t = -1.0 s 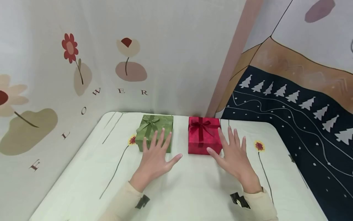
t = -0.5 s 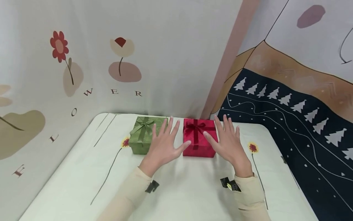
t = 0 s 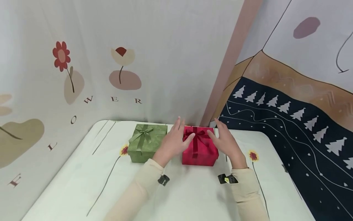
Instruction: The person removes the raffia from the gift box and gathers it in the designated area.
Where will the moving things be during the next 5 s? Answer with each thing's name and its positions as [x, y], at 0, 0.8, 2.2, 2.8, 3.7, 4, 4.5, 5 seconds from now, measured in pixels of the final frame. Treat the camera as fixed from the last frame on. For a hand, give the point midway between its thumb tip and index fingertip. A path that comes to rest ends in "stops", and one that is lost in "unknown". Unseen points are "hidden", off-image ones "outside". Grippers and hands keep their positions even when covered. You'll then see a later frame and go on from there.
red gift box lid with bow: [200, 141] [200, 140] [200, 139] [201, 135] [221, 137] [230, 142] [242, 159] [246, 174]
left hand: [184, 128] [180, 144] [180, 142] [181, 138] [198, 137] [204, 140] [212, 159] [216, 171]
right hand: [208, 126] [210, 143] [210, 142] [212, 138] [235, 138] [242, 144] [261, 162] [258, 171]

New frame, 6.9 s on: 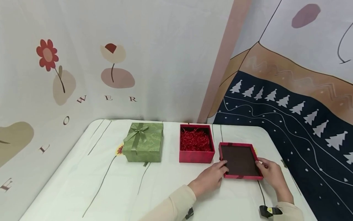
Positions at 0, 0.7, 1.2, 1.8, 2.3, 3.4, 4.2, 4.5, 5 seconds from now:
bunch of red raffia: [195, 141] [195, 141] [195, 141] [195, 141] [195, 141] [195, 141] [195, 141] [188, 139] [187, 140]
left hand: [220, 175] [222, 176] [221, 178] [220, 177] [190, 162] [176, 140] [177, 149] stops
right hand: [252, 161] [251, 163] [252, 164] [256, 162] [226, 146] [190, 133] [182, 144] [183, 145] [185, 144]

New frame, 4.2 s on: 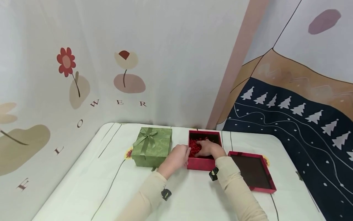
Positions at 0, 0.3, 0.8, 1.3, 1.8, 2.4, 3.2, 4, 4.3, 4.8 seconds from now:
bunch of red raffia: [197, 149] [197, 148] [196, 149] [197, 149] [198, 147] [205, 143] [210, 172] [202, 193] [202, 192] [203, 190]
left hand: [185, 155] [186, 154] [186, 154] [185, 154] [186, 154] [183, 158] [178, 166] [176, 170] [174, 172] [174, 173]
right hand: [190, 150] [192, 151] [193, 149] [193, 150] [193, 144] [199, 136] [203, 161] [195, 186] stops

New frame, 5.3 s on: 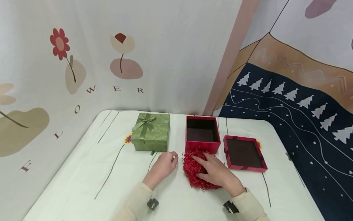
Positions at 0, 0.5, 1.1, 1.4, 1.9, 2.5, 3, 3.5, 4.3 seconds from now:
green gift box lid with bow: [152, 128] [152, 128] [152, 128] [152, 128] [151, 128] [150, 128] [151, 127] [150, 122] [133, 114]
left hand: [173, 159] [171, 160] [139, 139] [128, 126] [134, 129] [132, 133] [133, 128] [131, 124] [109, 118]
right hand: [190, 168] [185, 159] [154, 125] [153, 116] [160, 126] [161, 129] [161, 128] [162, 122] [148, 113]

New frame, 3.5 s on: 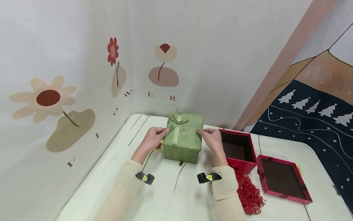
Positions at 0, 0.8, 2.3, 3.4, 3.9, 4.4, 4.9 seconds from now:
green gift box lid with bow: [183, 131] [171, 122] [146, 130] [145, 142] stops
left hand: [163, 131] [146, 124] [121, 127] [124, 136] [138, 132] [163, 139] [165, 137]
right hand: [195, 132] [185, 122] [175, 127] [182, 131] [182, 124] [172, 133] [173, 143]

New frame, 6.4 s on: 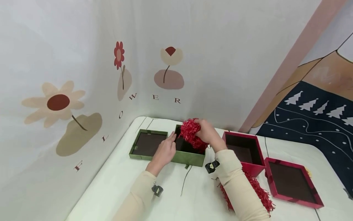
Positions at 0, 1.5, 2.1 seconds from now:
bunch of red raffia: [193, 134] [185, 185] [182, 187]
right hand: [190, 128] [180, 182] [178, 185]

